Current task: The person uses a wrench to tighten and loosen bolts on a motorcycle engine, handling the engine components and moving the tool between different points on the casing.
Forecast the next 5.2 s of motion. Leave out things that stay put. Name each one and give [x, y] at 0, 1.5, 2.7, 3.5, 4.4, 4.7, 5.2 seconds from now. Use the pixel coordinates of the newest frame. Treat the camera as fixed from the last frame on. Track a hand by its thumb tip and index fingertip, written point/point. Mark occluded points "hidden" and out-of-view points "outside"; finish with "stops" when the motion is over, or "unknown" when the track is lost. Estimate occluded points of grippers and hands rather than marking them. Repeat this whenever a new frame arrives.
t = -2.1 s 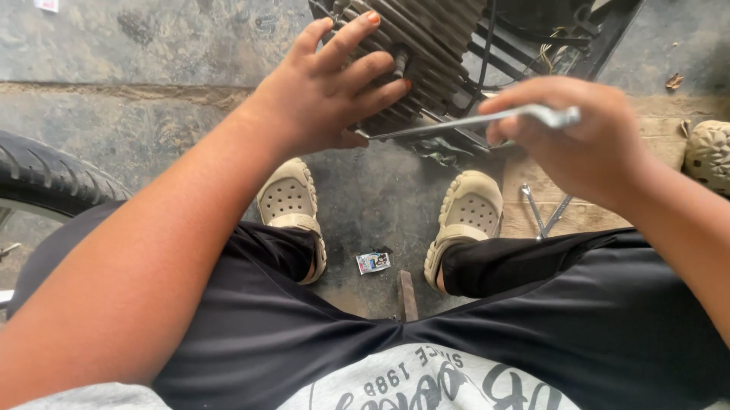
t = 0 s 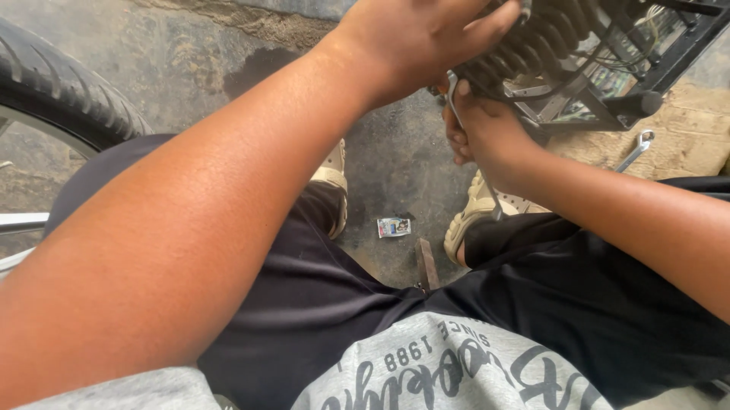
long silver ring wrench: [473, 148] [606, 184] [468, 146] hidden [524, 200] [522, 166] [518, 166]
left hand: [439, 74]/[504, 5] [438, 103]/[499, 38] [441, 102]/[499, 34] [457, 103]/[527, 30] outside outside [480, 13]/outside
right hand: [463, 80]/[458, 128] [570, 261]/[569, 216] [477, 170]/[483, 170] [344, 89]/[335, 100] [465, 177]/[473, 176] [487, 146]/[498, 132] [474, 147]/[487, 147]

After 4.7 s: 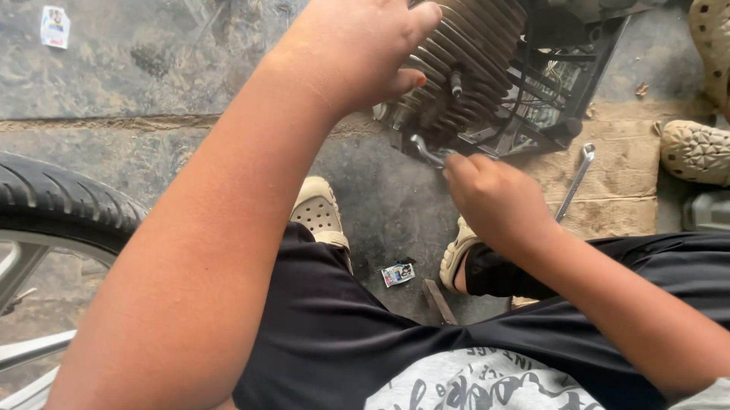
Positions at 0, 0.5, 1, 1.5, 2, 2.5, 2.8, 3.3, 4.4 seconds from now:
long silver ring wrench: [479, 188] [476, 189] [503, 192] [481, 186] [481, 174] [448, 165] [449, 174] [423, 171] [420, 163]
left hand: [416, 79]/[422, 17] [420, 89]/[423, 28] [432, 99]/[442, 35] [438, 98]/[439, 43] [411, 117]/[451, 51] [403, 139]/[436, 75] [414, 147]/[445, 95] [410, 151]/[430, 106] [412, 155]/[435, 109]
right hand: [449, 178]/[454, 166] [439, 181]/[449, 178] [463, 170]/[469, 160] [443, 172]/[445, 157] [447, 151]/[460, 163] [439, 171]/[456, 171] [438, 176]/[452, 171] [425, 170]/[431, 162] [426, 169]/[426, 161]

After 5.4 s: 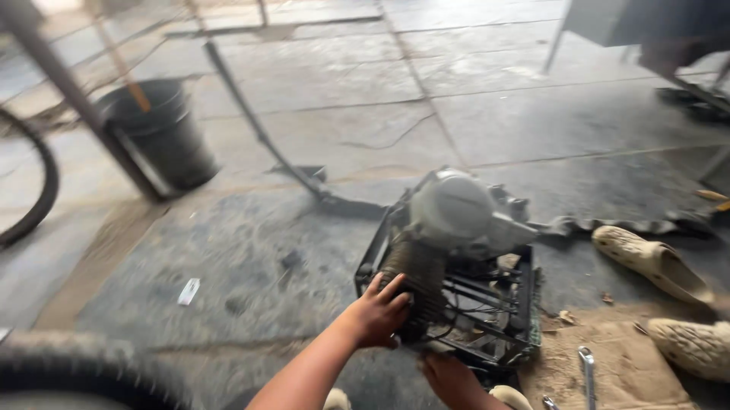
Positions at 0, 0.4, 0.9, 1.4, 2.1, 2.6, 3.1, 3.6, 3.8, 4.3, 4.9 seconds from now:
long silver ring wrench: [431, 364] [422, 370] [426, 374] [441, 369] [460, 370] [437, 366] [444, 365] [438, 363] [438, 368] [445, 381] [444, 379]
left hand: [394, 348]/[403, 309] [396, 343]/[409, 309] [393, 348]/[412, 310] [397, 346]/[410, 309] [402, 326]/[410, 308] [403, 324]/[409, 306] [399, 322]/[408, 303] [397, 317]/[403, 305] [397, 316]/[402, 305] [412, 335]/[412, 328] [403, 347]/[420, 319]
right hand: [420, 369]/[426, 368] [414, 372]/[416, 377] [412, 375]/[409, 363] [427, 369]/[424, 355] [439, 363]/[440, 358] [429, 362]/[439, 369] [441, 369]/[450, 373] [435, 370]/[444, 371] [432, 369]/[442, 372] [438, 379]/[449, 386] [437, 379]/[449, 383]

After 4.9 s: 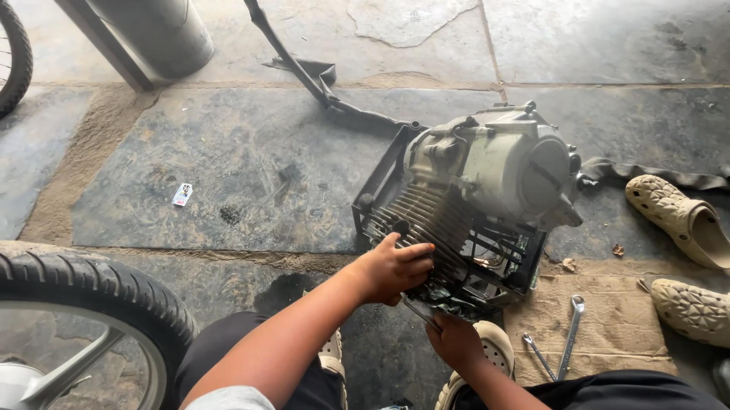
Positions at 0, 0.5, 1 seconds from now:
motorcycle engine with finned cylinder: [473, 191] [480, 206] [472, 204]

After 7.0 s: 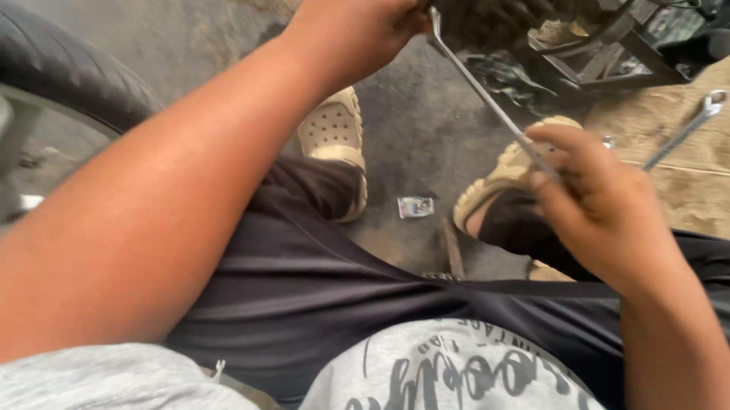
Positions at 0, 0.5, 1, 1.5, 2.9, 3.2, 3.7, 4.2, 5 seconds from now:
long silver ring wrench: [500, 113] [530, 87] [489, 121] [358, 148] [468, 106] [455, 122] [461, 163] [451, 193] [474, 141]
left hand: [426, 22]/[423, 9] outside/[448, 11] [412, 22]/[414, 20] outside [398, 44]/[411, 52] [384, 57]/[400, 68] [395, 65]/[395, 66] [386, 49]/[397, 52] [421, 37]/[414, 39]
right hand: [528, 181]/[532, 138] [584, 144]/[580, 103] [537, 135]/[533, 126] [460, 178]/[460, 173] [494, 133]/[498, 132] [485, 141]/[477, 143] [493, 191]/[495, 179] [519, 236]/[496, 203] [525, 179]/[516, 160]

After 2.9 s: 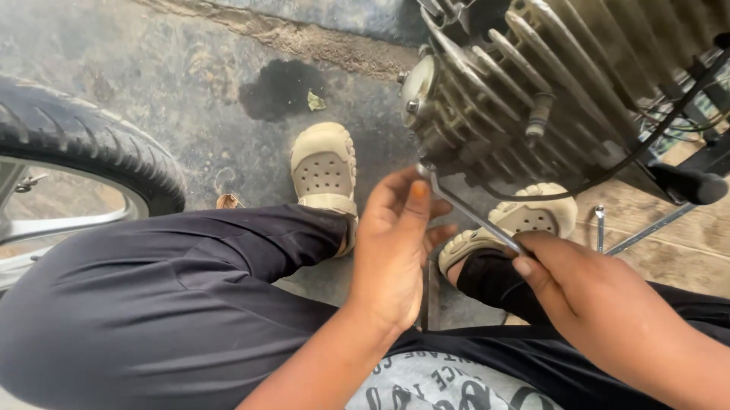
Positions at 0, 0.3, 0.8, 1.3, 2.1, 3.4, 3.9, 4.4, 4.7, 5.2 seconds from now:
long silver ring wrench: [485, 223] [471, 236] [473, 262] [462, 283] [488, 246] [495, 202] [498, 227] [541, 229] [642, 226] [694, 207]
left hand: [419, 185]/[428, 173] [402, 188]/[416, 184] [414, 199]/[411, 182] [407, 192]/[416, 182] [442, 176]/[431, 160] [443, 154]/[441, 131] [436, 158]/[439, 151] [426, 165]/[413, 145] [435, 174]/[410, 149] [444, 182]/[416, 156]
right hand: [513, 263]/[515, 250] [504, 269]/[493, 258] [509, 304]/[507, 278] [532, 341]/[507, 294] [541, 295]/[529, 265] [511, 232]/[512, 218] [504, 263]/[504, 253] [544, 266]/[537, 236] [666, 251]/[648, 230] [715, 229]/[696, 210]

